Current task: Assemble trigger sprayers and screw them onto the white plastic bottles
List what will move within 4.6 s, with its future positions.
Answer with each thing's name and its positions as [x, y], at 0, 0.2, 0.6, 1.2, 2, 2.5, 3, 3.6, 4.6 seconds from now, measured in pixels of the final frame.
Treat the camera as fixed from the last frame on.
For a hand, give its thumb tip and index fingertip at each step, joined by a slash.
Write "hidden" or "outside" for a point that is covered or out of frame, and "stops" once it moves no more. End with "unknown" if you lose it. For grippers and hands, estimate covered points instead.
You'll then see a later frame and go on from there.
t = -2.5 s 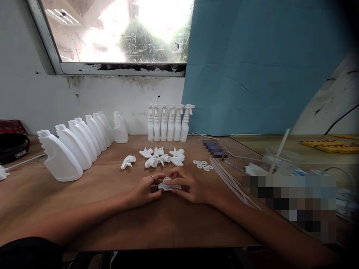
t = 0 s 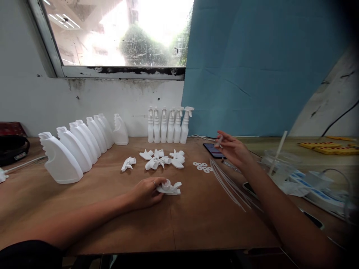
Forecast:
white trigger sprayer head: [169, 188] [169, 188] [169, 189] [170, 190] [169, 191] [184, 161] [203, 146] [234, 139] [225, 142]
white plastic bottle: [120, 132] [120, 132] [120, 132] [120, 132] [120, 132] [120, 132] [127, 142] [139, 161] [138, 163]
thin translucent dip tube: [219, 143] [216, 160] [180, 155] [189, 149] [171, 163] [167, 146] [179, 147] [192, 147] [190, 153]
left hand: [160, 194]/[167, 184] [160, 194]/[166, 184] [161, 194]/[168, 179] [164, 196]/[172, 181] [165, 195]/[170, 187] [148, 149]/[148, 142] unknown
right hand: [218, 142]/[215, 136] [207, 144]/[206, 145] [183, 174]/[187, 178] [170, 176]/[175, 181] [166, 183]/[170, 181] [183, 166]/[191, 163] [202, 148]/[202, 143] [238, 138]/[235, 137] [228, 141]/[223, 141]

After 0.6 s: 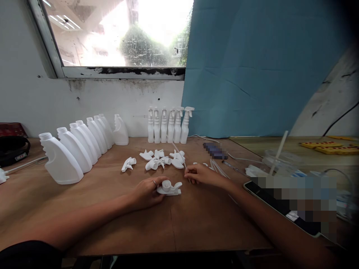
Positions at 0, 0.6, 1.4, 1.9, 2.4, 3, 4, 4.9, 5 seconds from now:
white trigger sprayer head: [169, 189] [170, 191] [169, 191] [184, 161] [203, 147] [234, 139] [225, 143] [186, 169] [186, 169]
white plastic bottle: [121, 132] [121, 132] [121, 132] [121, 132] [128, 143] [140, 161] [138, 163] [152, 180] [152, 180]
thin translucent dip tube: [180, 155] [189, 149] [171, 163] [167, 147] [179, 147] [192, 148] [190, 154] hidden hidden
left hand: [161, 195]/[168, 180] [164, 197]/[173, 181] [165, 195]/[170, 188] [148, 150]/[148, 143] unknown
right hand: [183, 175]/[187, 178] [170, 177]/[176, 182] [166, 183]/[171, 182] [183, 166]/[191, 164] [202, 148]/[202, 144] [239, 139]/[236, 137] [229, 141]/[224, 142] [178, 173]/[181, 169] [178, 175]/[180, 168]

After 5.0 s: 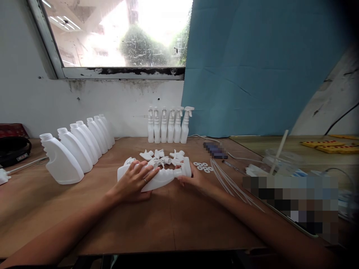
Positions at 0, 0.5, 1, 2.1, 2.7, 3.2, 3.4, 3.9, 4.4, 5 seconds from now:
white trigger sprayer head: [186, 169] [186, 170] [186, 170] [184, 170] [185, 163] [192, 169] [195, 170] [163, 101] [138, 111] [145, 111]
white plastic bottle: [151, 179] [151, 180] [151, 180] [150, 180] [153, 179] [157, 186] [158, 186] [148, 138] [140, 131] [145, 130]
left hand: [151, 189]/[160, 169] [151, 190]/[160, 169] [151, 190]/[160, 170] [151, 190]/[160, 170] [152, 192]/[160, 166] [156, 199]/[165, 171] [157, 200]/[164, 170] [142, 143]/[139, 134] [141, 132]/[138, 130] [146, 133]/[143, 131]
right hand: [177, 174]/[180, 168] [177, 176]/[180, 166] [177, 176]/[181, 166] [175, 178]/[176, 170] [179, 191]/[172, 165] [179, 183]/[176, 165] [180, 183]/[177, 164] [192, 164]/[185, 151] unknown

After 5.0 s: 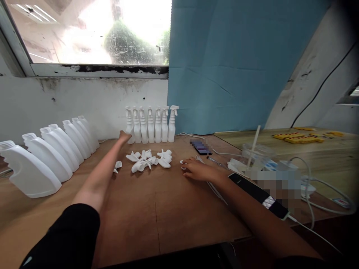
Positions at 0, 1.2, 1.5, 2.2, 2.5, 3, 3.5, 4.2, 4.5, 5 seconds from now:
white trigger sprayer head: [117, 166] [150, 188] [150, 188] [149, 193] stops
thin translucent dip tube: hidden hidden hidden hidden hidden [213, 176] [213, 173] [186, 142] [178, 152] [161, 150]
left hand: [133, 134]/[130, 133] [146, 189]/[152, 183] [145, 191]/[151, 178] [147, 200]/[152, 190] [146, 198]/[149, 187] [145, 197]/[149, 187] [145, 198]/[149, 186] stops
right hand: [185, 175]/[184, 175] [157, 184]/[150, 182] [156, 194]/[149, 184] [153, 198]/[150, 193] [165, 176]/[160, 169] [203, 165]/[207, 169] [205, 160]/[204, 161] [172, 160]/[171, 165] [161, 177]/[164, 180] [145, 182]/[151, 186]

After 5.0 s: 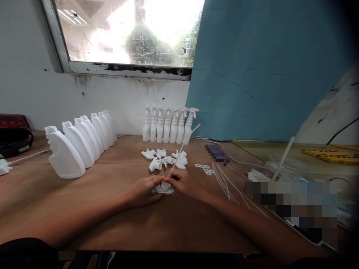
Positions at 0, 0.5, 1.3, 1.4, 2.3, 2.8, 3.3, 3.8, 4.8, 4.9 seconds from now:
white trigger sprayer head: [164, 188] [163, 190] [164, 187] [163, 186] [233, 136] [239, 139] [236, 141] [198, 152] [191, 167] [190, 167]
white plastic bottle: [65, 156] [65, 156] [65, 156] [65, 156] [61, 150] [143, 157] [145, 160] [152, 167] [157, 175] [157, 175]
thin translucent dip tube: [181, 150] [171, 160] [165, 154] [156, 154] [194, 138] [196, 141] [196, 143] [183, 157] hidden hidden
left hand: [161, 195]/[168, 182] [161, 195]/[167, 183] [163, 194]/[166, 181] [164, 193]/[164, 182] [83, 158]/[45, 142] [144, 165]/[146, 147] [142, 169]/[146, 151] [145, 176]/[153, 158] [148, 183]/[160, 165] [147, 183]/[160, 165]
right hand: [164, 179]/[168, 184] [163, 181]/[167, 184] [171, 185]/[165, 179] [174, 189]/[163, 178] [224, 139]/[224, 136] [239, 141]/[234, 142] [235, 143]/[232, 144] [198, 156]/[195, 154] [183, 171]/[186, 163] [182, 172]/[186, 163]

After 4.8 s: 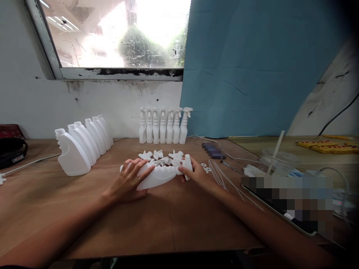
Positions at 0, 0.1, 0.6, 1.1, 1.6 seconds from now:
right hand: [178, 171]/[182, 162] [178, 172]/[182, 162] [178, 173]/[182, 162] [177, 170]/[179, 164] [178, 169]/[181, 172]

